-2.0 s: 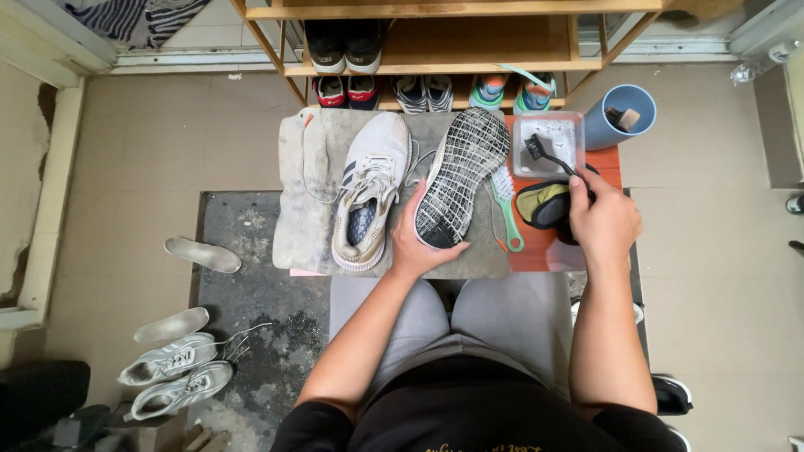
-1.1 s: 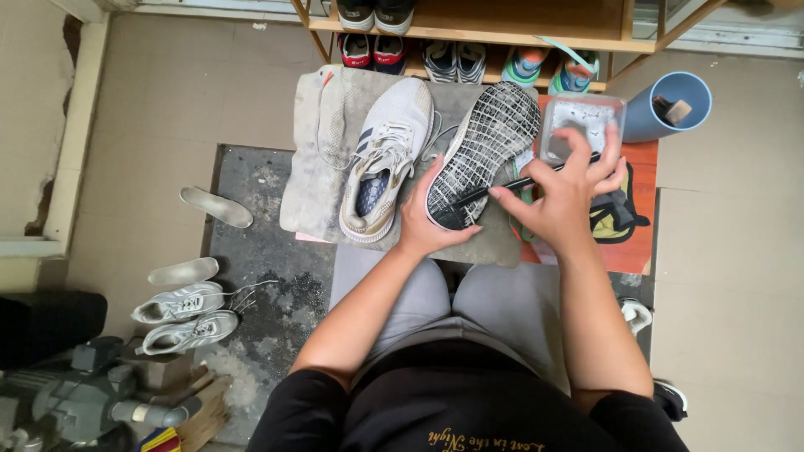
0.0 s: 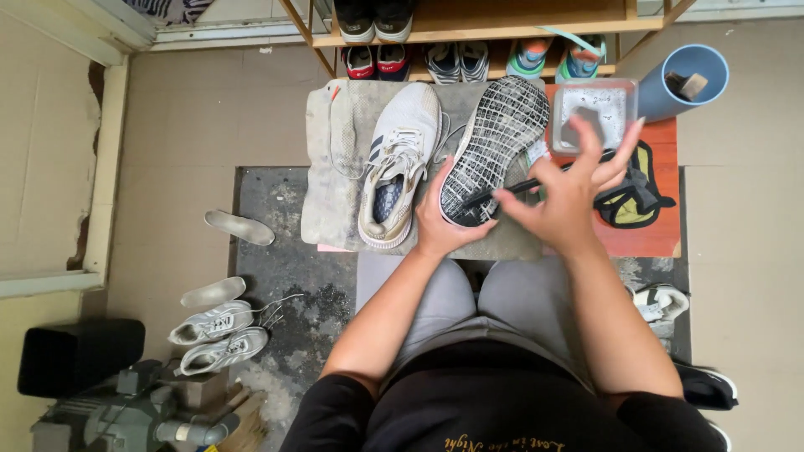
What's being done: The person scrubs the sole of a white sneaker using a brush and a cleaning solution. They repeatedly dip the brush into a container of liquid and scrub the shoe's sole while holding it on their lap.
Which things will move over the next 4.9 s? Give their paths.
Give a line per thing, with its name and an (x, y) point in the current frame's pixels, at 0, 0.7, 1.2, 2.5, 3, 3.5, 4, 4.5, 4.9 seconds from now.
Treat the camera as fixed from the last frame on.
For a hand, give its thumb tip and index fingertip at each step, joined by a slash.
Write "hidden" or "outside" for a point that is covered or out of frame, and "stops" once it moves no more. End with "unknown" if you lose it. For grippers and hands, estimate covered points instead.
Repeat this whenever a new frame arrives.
right hand: (496, 185)/(541, 192) (512, 187)/(551, 182) (489, 198)/(528, 190) (488, 186)/(528, 182) (504, 193)/(544, 186) (484, 199)/(524, 190) (506, 189)/(548, 181) (492, 208)/(532, 196) (506, 196)/(548, 185)

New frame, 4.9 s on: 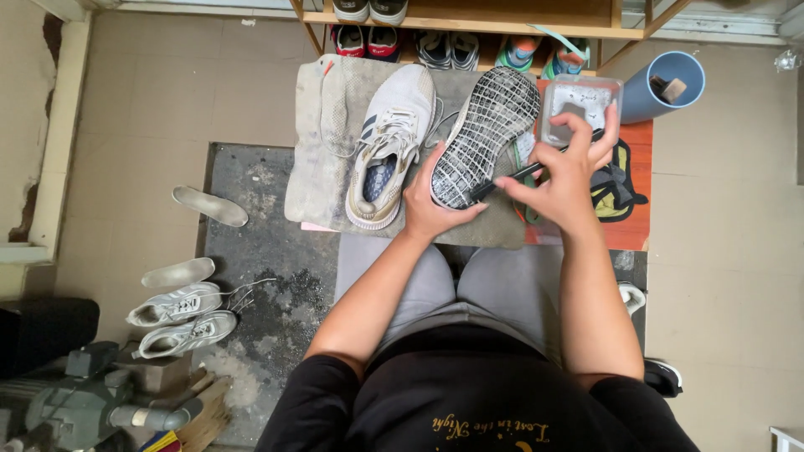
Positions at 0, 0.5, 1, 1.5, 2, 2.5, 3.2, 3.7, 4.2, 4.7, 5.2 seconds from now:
black long-handled scrub brush: (530, 168) (527, 179) (522, 177) (546, 161) (547, 159) (527, 168) (534, 145) (543, 144) (529, 151) (524, 138) (524, 136)
right hand: (498, 181)/(540, 172) (491, 194)/(535, 182) (486, 192)/(529, 181) (513, 167)/(552, 164) (514, 170)/(551, 165) (492, 183)/(533, 176) (500, 156)/(538, 153) (511, 154)/(550, 155) (493, 166)/(533, 162) (486, 150)/(525, 152) (489, 149)/(528, 147)

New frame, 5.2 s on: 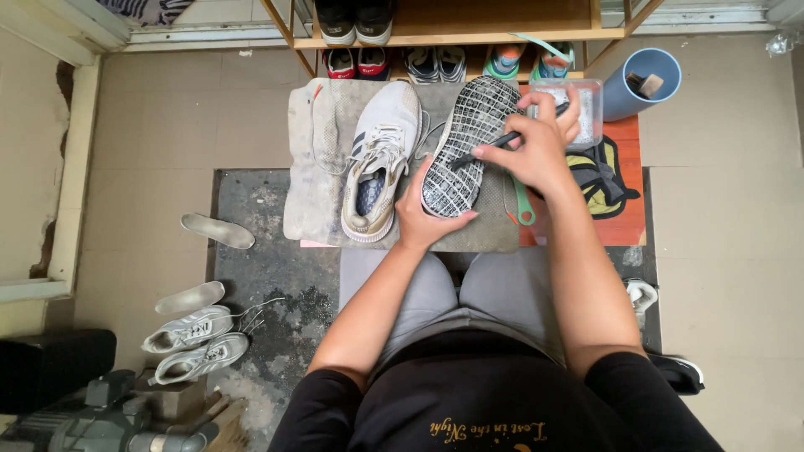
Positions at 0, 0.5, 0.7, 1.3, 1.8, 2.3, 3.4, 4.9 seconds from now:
black long-handled scrub brush: (506, 138) (513, 133) (509, 142) (513, 140) (505, 145) (519, 142) (584, 120) (521, 138)
right hand: (474, 154)/(511, 149) (480, 151)/(518, 145) (476, 160)/(516, 152) (482, 157)/(521, 150) (472, 164)/(509, 152) (498, 149)/(526, 157) (552, 141)/(556, 167) (515, 140)/(530, 157)

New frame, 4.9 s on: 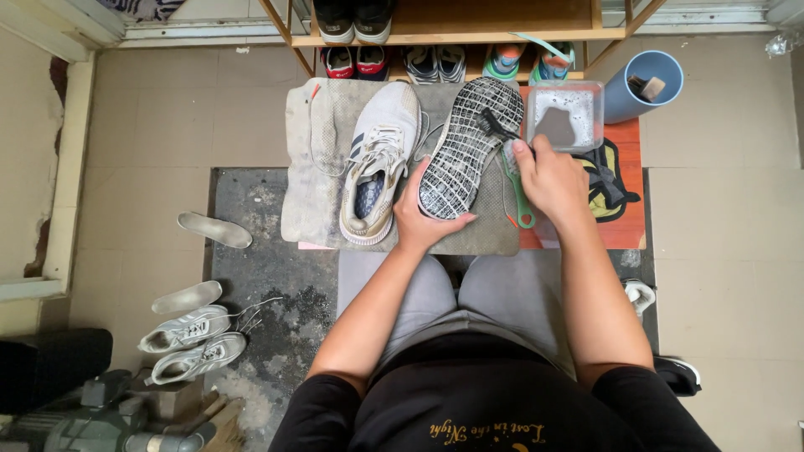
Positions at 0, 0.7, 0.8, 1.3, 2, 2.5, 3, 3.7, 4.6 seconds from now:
black long-handled scrub brush: (523, 144) (503, 158) (509, 148) (509, 145) (524, 114) (517, 116) (513, 120) (487, 123) (501, 136)
left hand: (472, 219)/(423, 160) (469, 221)/(421, 162) (469, 219)/(421, 161) (469, 219)/(421, 161) (468, 220)/(420, 164) (468, 221)/(417, 164) (475, 223)/(423, 161) (474, 222)/(425, 167) (481, 225)/(435, 171)
right hand: (517, 147)/(532, 163) (493, 156)/(508, 178) (499, 144)/(514, 164) (499, 139)/(507, 163) (513, 103)/(526, 122) (508, 105)/(519, 123) (503, 101)/(524, 111) (464, 115)/(493, 116) (475, 131)/(507, 132)

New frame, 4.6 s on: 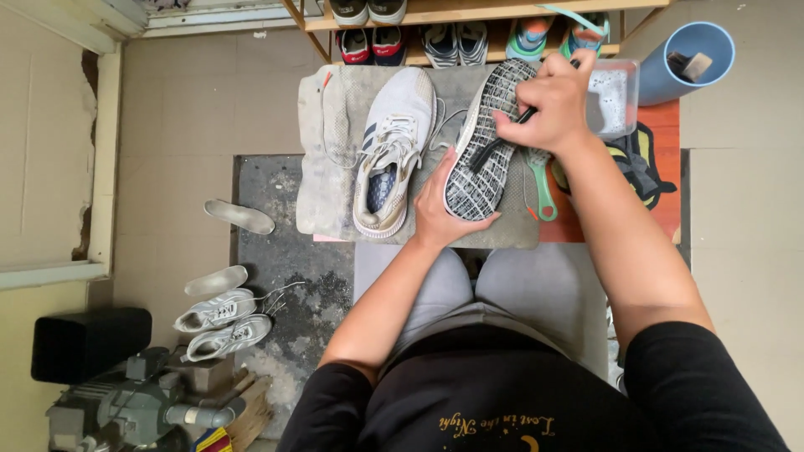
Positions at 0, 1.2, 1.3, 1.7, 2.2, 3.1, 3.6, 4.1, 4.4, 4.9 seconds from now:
black long-handled scrub brush: (521, 119) (523, 118) (524, 114) (507, 132) (527, 104) (576, 107) (625, 109) (629, 117) (627, 118) (575, 136)
right hand: (494, 114)/(528, 115) (492, 118)/(523, 117) (493, 113)/(528, 116) (473, 135)/(510, 131) (497, 103)/(534, 105) (541, 130)/(566, 127) (602, 133)/(601, 152) (607, 118)/(595, 157) (609, 116)/(592, 163) (525, 154)/(565, 171)

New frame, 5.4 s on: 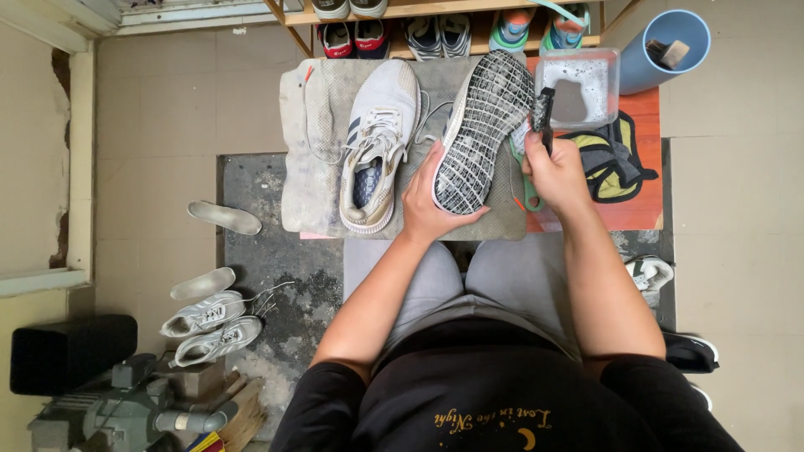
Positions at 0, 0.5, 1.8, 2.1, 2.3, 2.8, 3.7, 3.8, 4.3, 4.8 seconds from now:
black long-handled scrub brush: (548, 142) (518, 167) (510, 114) (503, 119) (507, 118) (506, 131) (532, 120) (510, 146) (539, 128) (517, 158)
right hand: (529, 130)/(525, 175) (493, 161)/(530, 165) (493, 103)/(520, 112) (482, 113)/(517, 118) (485, 111)/(514, 116) (484, 127)/(514, 129) (514, 108)/(538, 117) (488, 139)/(519, 146) (519, 118)/(547, 126) (486, 154)/(521, 158)

